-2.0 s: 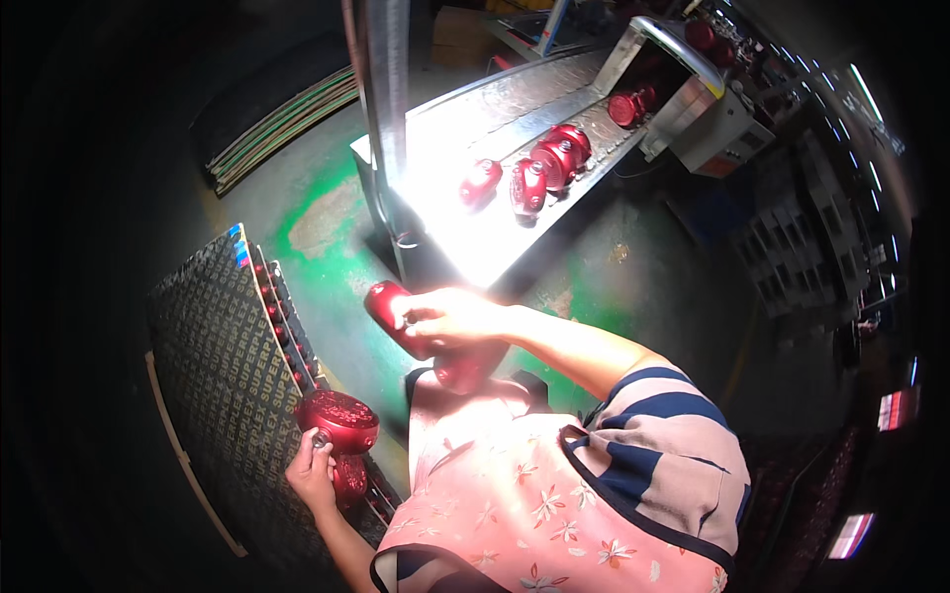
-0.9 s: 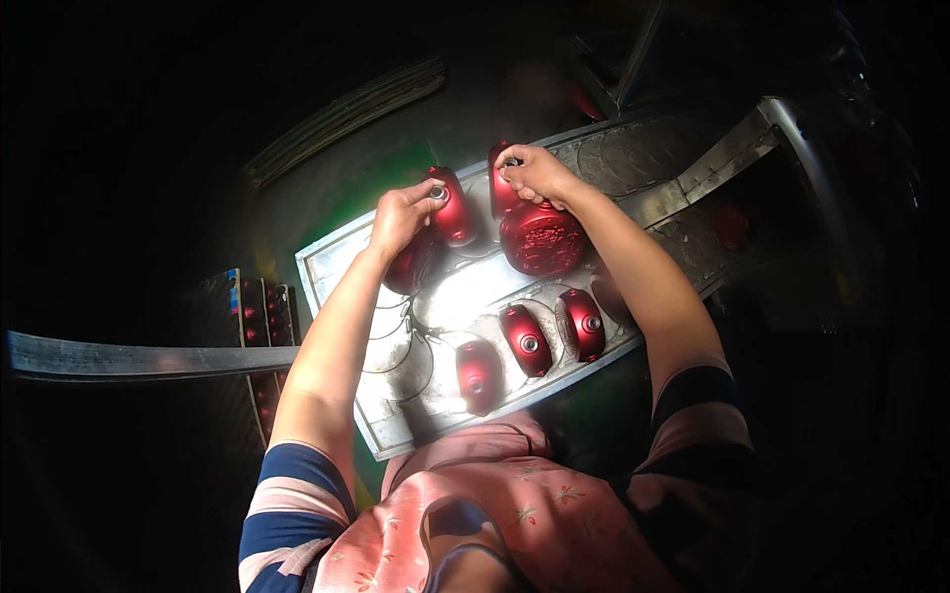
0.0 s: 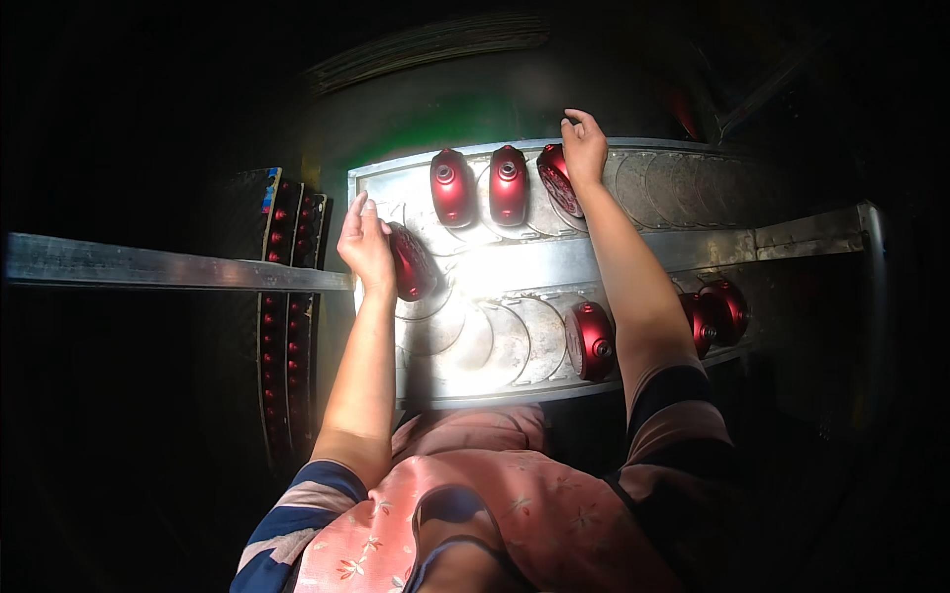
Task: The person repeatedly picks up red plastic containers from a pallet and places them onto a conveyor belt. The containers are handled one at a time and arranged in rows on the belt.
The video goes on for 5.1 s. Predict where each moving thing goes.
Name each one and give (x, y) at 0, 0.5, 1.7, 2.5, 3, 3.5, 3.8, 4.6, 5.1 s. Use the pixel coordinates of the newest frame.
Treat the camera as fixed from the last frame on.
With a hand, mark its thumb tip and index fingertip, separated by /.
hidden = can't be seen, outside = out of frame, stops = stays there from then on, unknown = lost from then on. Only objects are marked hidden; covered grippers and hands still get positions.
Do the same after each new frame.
black SUPERPLEX plywood sheet: (230, 319) (230, 319) (201, 329) (204, 333) (206, 342) (213, 359) (218, 366) (240, 325) (238, 340)
left hand: (370, 205)/(366, 194) (225, 452)/(223, 443) (185, 411)/(188, 413) (185, 409)/(186, 411) (189, 418)/(192, 421) (193, 421)/(197, 423) (198, 422)/(202, 422) (237, 368)/(241, 371) (242, 378)/(242, 380)
right hand: (559, 123)/(563, 115) (246, 440)/(242, 435) (184, 345)/(185, 342) (223, 347)/(219, 335) (215, 344)/(218, 339) (208, 348)/(213, 348) (206, 356)/(211, 355) (240, 341)/(247, 342) (243, 354)/(248, 352)

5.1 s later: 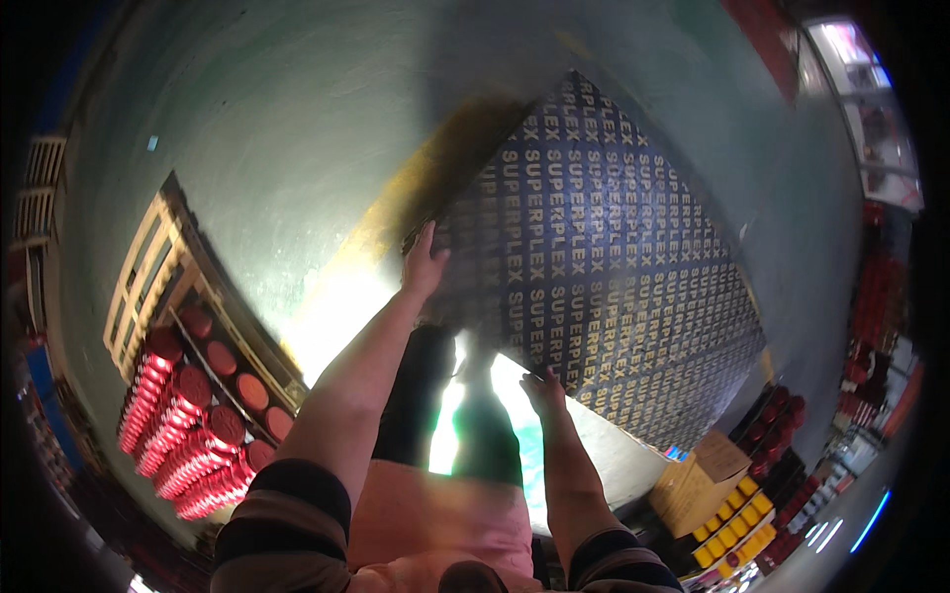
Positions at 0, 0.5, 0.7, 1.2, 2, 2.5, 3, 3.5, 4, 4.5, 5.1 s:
black SUPERPLEX plywood sheet: (601, 267) (580, 304) stops
pair of red containers: hidden (254, 475) (254, 475) (235, 478) (224, 497) outside outside outside outside outside hidden
pair of red containers: hidden (265, 463) (265, 463) (253, 468) (246, 492) outside outside outside outside outside hidden
left hand: (449, 252)/(432, 222) (279, 540)/(264, 527) (250, 546)/(232, 540) (212, 511)/(206, 504) (200, 524)/(195, 520) outside outside outside outside outside (209, 572)/(194, 561)
right hand: (555, 363)/(548, 356) (312, 523)/(308, 494) (257, 546)/(243, 526) (224, 507)/(214, 504) (218, 531)/(214, 528) outside outside outside outside outside (204, 550)/(188, 534)

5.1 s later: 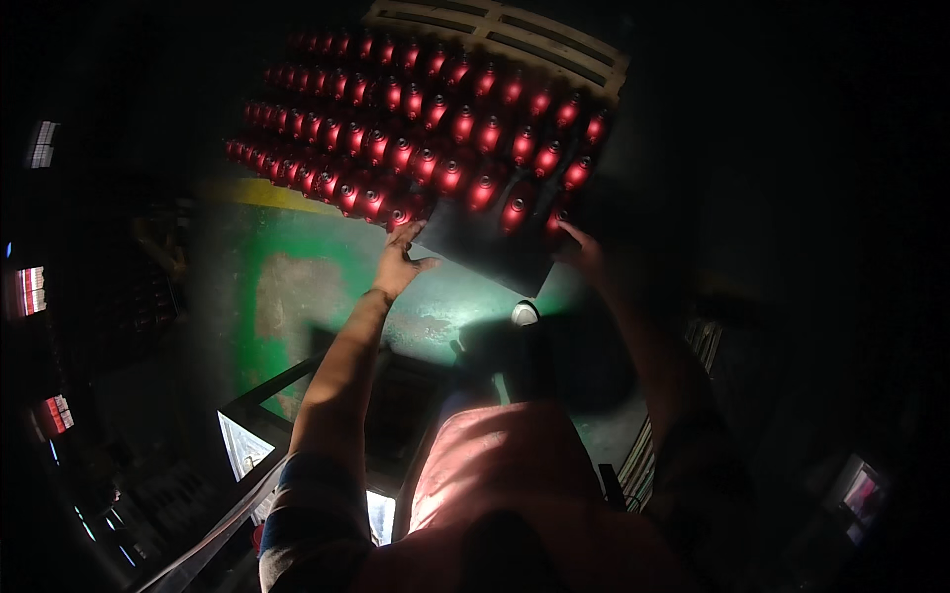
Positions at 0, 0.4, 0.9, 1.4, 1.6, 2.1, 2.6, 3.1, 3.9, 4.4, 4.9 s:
pair of red containers: (482, 190) (481, 200) (481, 199) (491, 303) (465, 428) (366, 573) (284, 563) (278, 577) outside hidden hidden
pair of red containers: (517, 209) (508, 173) (513, 168) (561, 355) (542, 514) outside (277, 579) (273, 560) (273, 547) stops
left hand: (437, 265)/(423, 221) (473, 152)/(484, 137) (486, 145)/(495, 132) (478, 359)/(479, 340) (448, 554)/(445, 541) outside (279, 585)/(273, 581) (278, 588)/(270, 584) (254, 577)/(248, 570) (228, 516)/(225, 510) (381, 455)/(371, 437)
right hand: (551, 258)/(557, 222) (530, 188)/(523, 180) (516, 189)/(513, 180) (569, 377)/(564, 365) (557, 520)/(551, 519) outside (277, 587)/(273, 587) (265, 567)/(260, 563) (262, 557)/(256, 549) (459, 509)/(459, 496) (564, 352)/(566, 329)

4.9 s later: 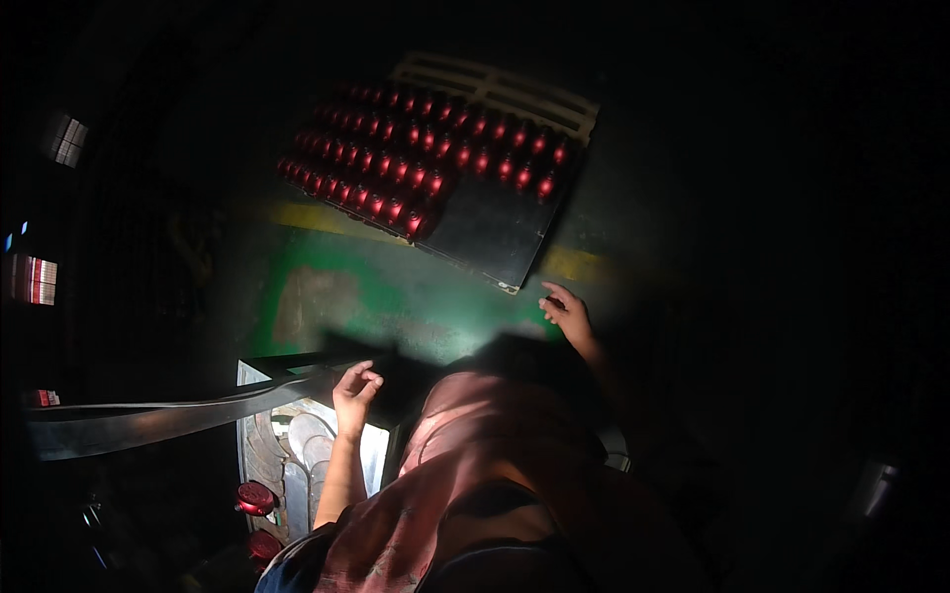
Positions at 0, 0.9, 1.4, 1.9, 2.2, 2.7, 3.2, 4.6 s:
pair of red containers: (505, 168) (497, 109) (500, 107) (464, 96) (425, 177) (370, 500) (241, 505) (236, 503)
pair of red containers: (524, 176) (511, 122) (513, 118) (521, 123) (503, 195) (453, 421) (269, 446) (238, 484)
left hand: (378, 383)/(372, 366) (491, 125)/(494, 116) (501, 126)/(505, 122) (465, 124)/(464, 134) (432, 222)/(432, 207) (379, 462)/(367, 446) (260, 484)/(253, 478) (344, 406)/(340, 395)
right hand: (540, 303)/(541, 286) (522, 142)/(523, 137) (516, 138)/(516, 135) (533, 154)/(529, 146) (526, 223)/(522, 214) (474, 393)/(463, 387) (294, 415)/(284, 414) (378, 365)/(358, 347)

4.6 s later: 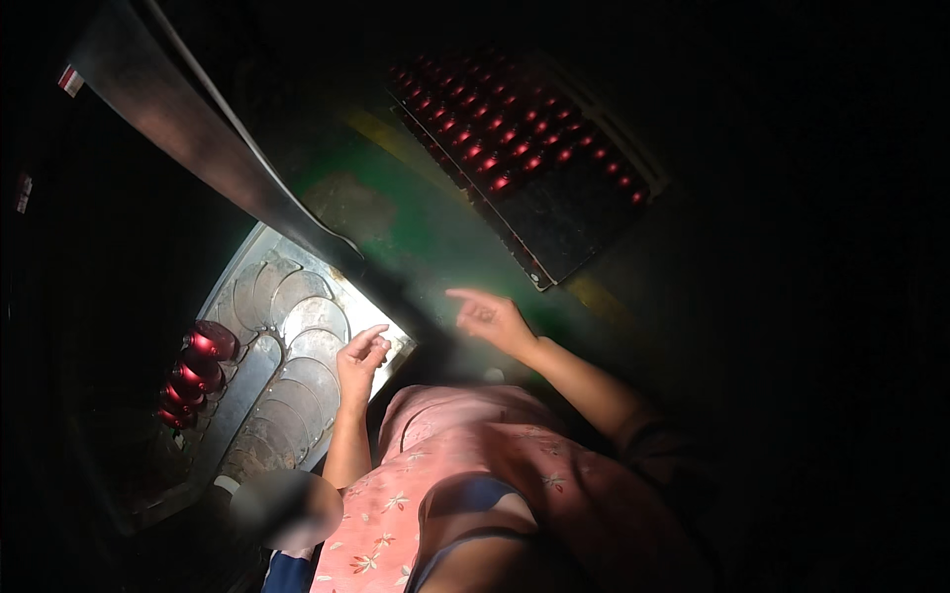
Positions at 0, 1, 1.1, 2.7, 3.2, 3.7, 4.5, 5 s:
pair of red containers: (616, 176) (616, 176) (616, 176) (556, 237) (498, 305) (267, 374) (180, 365) (180, 365)
pair of red containers: (629, 196) (629, 196) (629, 196) (622, 292) (578, 318) (400, 352) (197, 345) (197, 345)
left hand: (385, 343)/(385, 330) (588, 156)/(593, 138) (590, 155)/(596, 138) (582, 200)/(590, 196) (504, 313)/(503, 299) (248, 381)/(241, 364) (186, 349)/(185, 340) (297, 340)/(297, 327)
right hand: (462, 323)/(450, 292) (626, 206)/(636, 194) (627, 202)/(636, 191) (653, 268)/(654, 257) (606, 329)/(602, 319) (412, 346)/(400, 335) (228, 297)/(221, 282) (408, 330)/(394, 300)

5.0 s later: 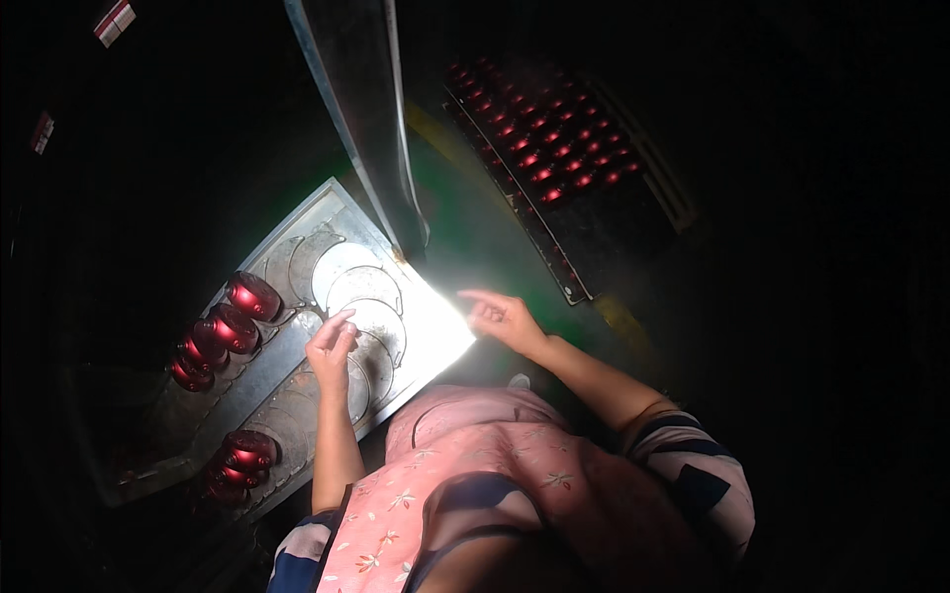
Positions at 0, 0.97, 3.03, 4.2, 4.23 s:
pair of red containers: (537, 163) (537, 163) (506, 406) (251, 313) (251, 315)
pair of red containers: (557, 187) (557, 187) (606, 372) (285, 278) (284, 282)
left hand: (351, 325)/(350, 311) (490, 169)/(500, 142) (485, 403)/(471, 384) (246, 321)/(240, 307) (238, 323)/(233, 311)
right hand: (470, 324)/(458, 293) (552, 231)/(561, 209) (613, 366)/(605, 355) (289, 267)/(276, 263) (287, 265)/(273, 261)

